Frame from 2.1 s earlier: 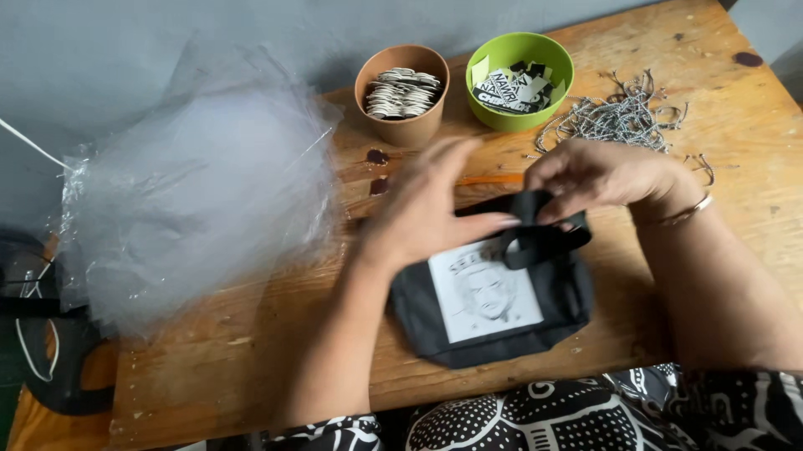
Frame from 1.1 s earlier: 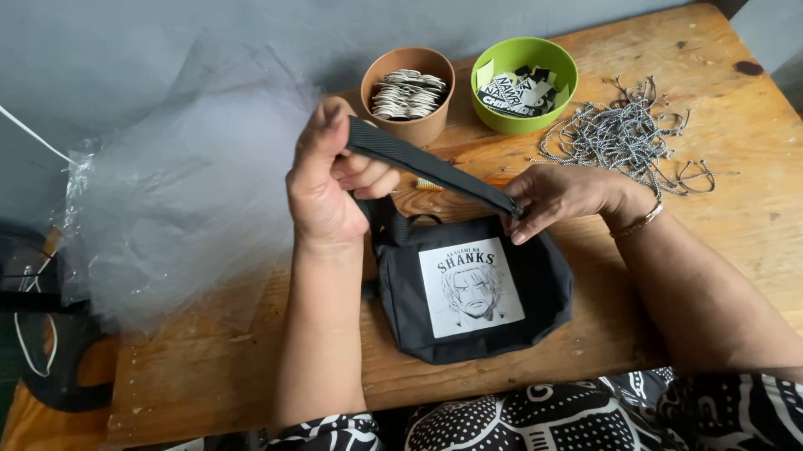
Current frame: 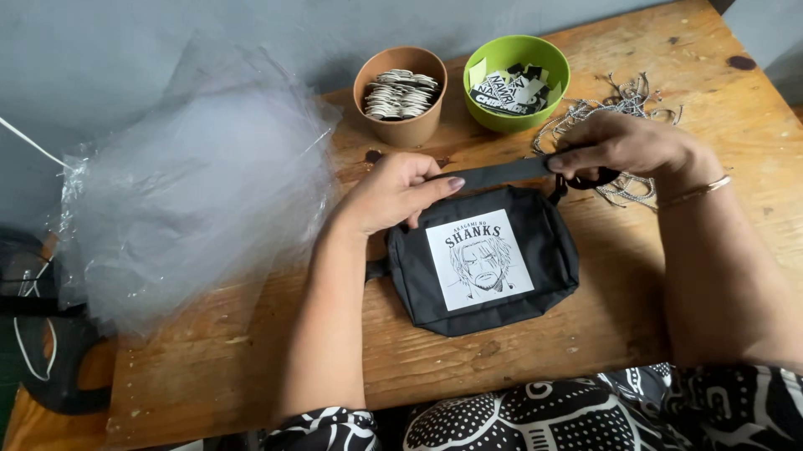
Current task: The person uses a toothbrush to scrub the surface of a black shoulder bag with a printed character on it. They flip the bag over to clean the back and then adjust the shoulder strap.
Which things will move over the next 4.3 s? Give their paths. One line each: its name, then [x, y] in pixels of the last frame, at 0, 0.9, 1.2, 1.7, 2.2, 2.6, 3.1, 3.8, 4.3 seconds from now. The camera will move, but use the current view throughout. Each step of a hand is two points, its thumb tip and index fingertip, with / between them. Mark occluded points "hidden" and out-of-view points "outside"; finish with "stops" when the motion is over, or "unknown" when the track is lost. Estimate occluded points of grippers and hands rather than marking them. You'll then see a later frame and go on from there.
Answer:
left hand: [461, 185]/[432, 199] [480, 210]/[462, 219] [473, 197]/[467, 205] [494, 208]/[473, 212] [481, 158]/[489, 158] [483, 151]/[485, 128] [419, 132]/[426, 126] [390, 121]/[381, 127] [457, 146]/[442, 112]
right hand: [552, 168]/[574, 181] [548, 172]/[568, 194] [540, 202]/[516, 181] [522, 255]/[485, 158] [541, 157]/[528, 184] [509, 167]/[499, 176] [521, 201]/[522, 216] [525, 196]/[523, 223] [485, 181]/[483, 178]

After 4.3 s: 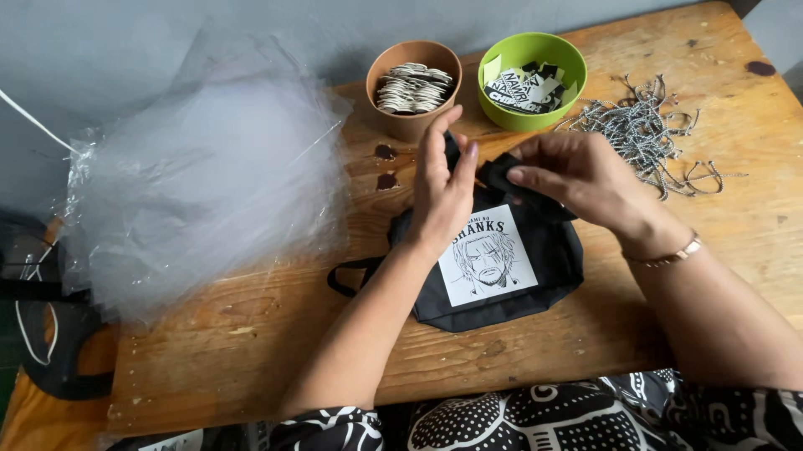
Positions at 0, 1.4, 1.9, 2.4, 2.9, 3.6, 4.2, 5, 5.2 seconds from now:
left hand: [471, 143]/[456, 108] [480, 162]/[472, 133] [501, 180]/[490, 152] [517, 204]/[505, 192] [519, 209]/[521, 111] [445, 131]/[437, 152] [400, 124]/[381, 147] [425, 162]/[405, 139] [496, 170]/[492, 142]
right hand: [499, 179]/[496, 176] [581, 124]/[569, 150] [580, 160]/[566, 162] [602, 129]/[574, 109] [547, 176]/[538, 192] [554, 211]/[551, 205] [569, 200]/[553, 176] [571, 175]/[540, 167] [566, 195]/[533, 177]

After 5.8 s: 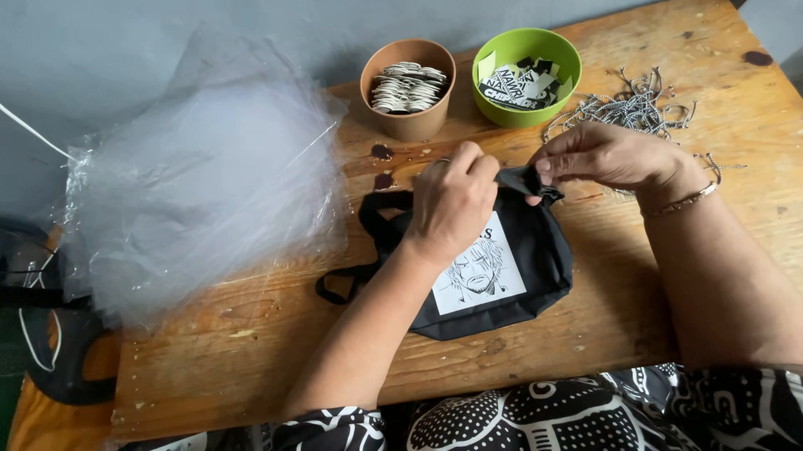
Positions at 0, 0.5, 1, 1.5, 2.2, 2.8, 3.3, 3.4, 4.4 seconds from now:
black shoulder bag with Shanks print: [479, 263] [479, 263] [474, 261] [465, 268] [462, 267] [459, 265] [458, 262] [457, 263] [476, 259]
left hand: [488, 170]/[484, 179] [495, 202]/[479, 175] [500, 202]/[495, 184] [499, 189]/[501, 182] [504, 200]/[497, 186] [496, 167]/[493, 184] [475, 157]/[486, 144] [467, 153]/[476, 140] [511, 198]/[505, 193]
right hand: [540, 172]/[528, 190] [539, 181]/[520, 191] [522, 181]/[516, 169] [521, 208]/[516, 197] [532, 179]/[517, 165] [532, 158]/[522, 146] [520, 170]/[496, 170] [521, 177]/[509, 177] [528, 196]/[513, 186]

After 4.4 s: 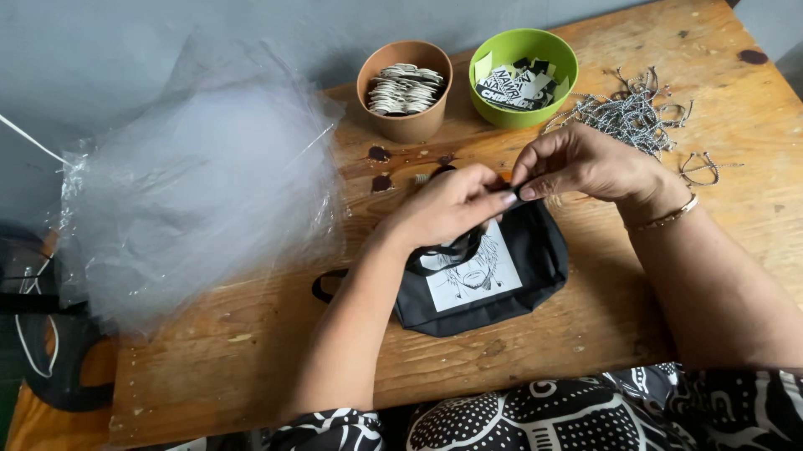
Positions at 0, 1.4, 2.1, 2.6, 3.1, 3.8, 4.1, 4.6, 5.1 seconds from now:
black shoulder bag with Shanks print: [476, 261] [491, 252] [489, 249] [491, 249] [492, 248] [500, 244] [499, 245] [498, 252] [497, 252]
left hand: [511, 199]/[505, 194] [497, 215]/[464, 233] [453, 177]/[428, 181] [430, 182]/[401, 195] [431, 184]/[425, 185] [495, 220]/[474, 159] [535, 200]/[538, 188] [459, 159]/[461, 154] [440, 145]/[447, 136]
right hand: [528, 197]/[513, 187] [577, 141]/[612, 167] [599, 98]/[630, 126] [659, 65]/[682, 99] [720, 33]/[693, 79] [628, 105]/[631, 141] [577, 157]/[593, 186] [672, 61]/[666, 103] [650, 84]/[685, 103]

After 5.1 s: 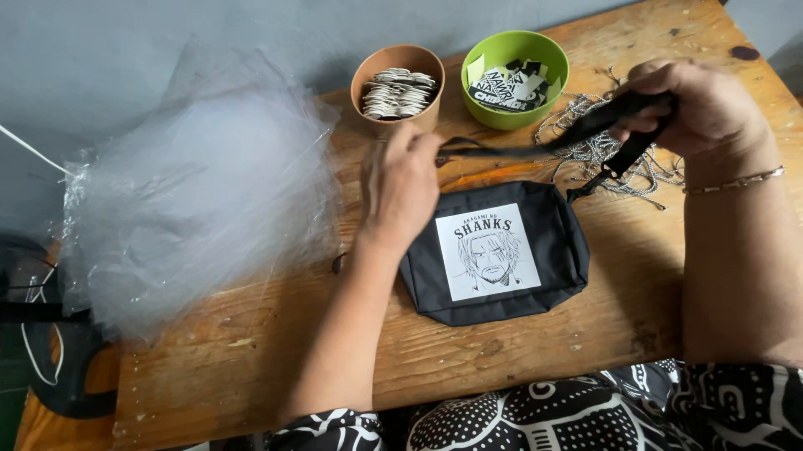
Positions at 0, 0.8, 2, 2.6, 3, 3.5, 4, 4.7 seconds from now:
black shoulder bag with Shanks print: [492, 252] [494, 253] [495, 251] [497, 256] [497, 255] [503, 266] [512, 281] [507, 294]
left hand: [433, 148]/[439, 138] [512, 217]/[490, 136] [443, 159]/[446, 151] [487, 181]/[490, 195] [498, 214]/[480, 192] [522, 222]/[502, 215] [516, 208]/[513, 204] [522, 210]/[509, 205]
right hand: [639, 82]/[674, 101] [488, 184]/[481, 188] [583, 169]/[570, 152] [467, 182]/[473, 159] [486, 150]/[500, 130] [485, 160]/[493, 142] [508, 203]/[483, 207] [506, 237]/[508, 229]

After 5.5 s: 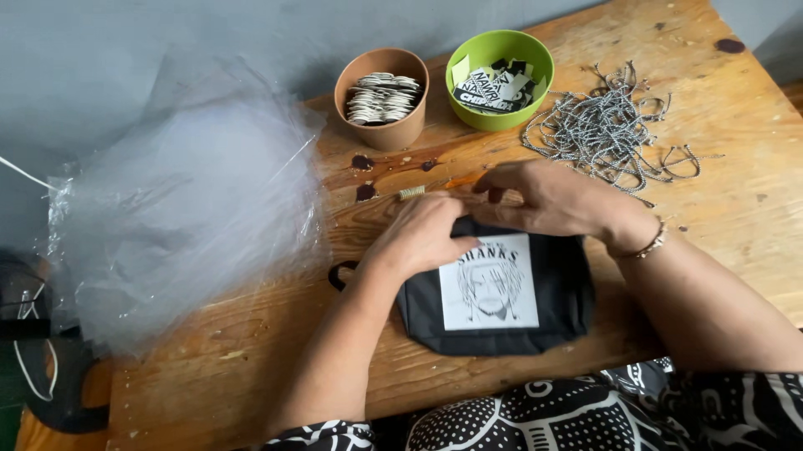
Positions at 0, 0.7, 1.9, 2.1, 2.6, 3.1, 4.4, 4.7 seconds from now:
black shoulder bag with Shanks print: [493, 282] [481, 272] [493, 290] [491, 296] [490, 308] [491, 309] [472, 277] [469, 284]
left hand: [473, 242]/[457, 227] [454, 241]/[432, 226] [476, 255]/[455, 237] [473, 257]/[448, 239] [472, 267]/[448, 249] [467, 262]/[451, 259] [509, 294]/[451, 208] [505, 302]/[456, 203]
right hand: [479, 215]/[474, 200] [489, 240]/[481, 185] [483, 248]/[479, 228] [485, 253]/[478, 237] [486, 264]/[512, 248] [462, 265]/[471, 263] [468, 237]/[474, 223] [462, 243]/[456, 229]

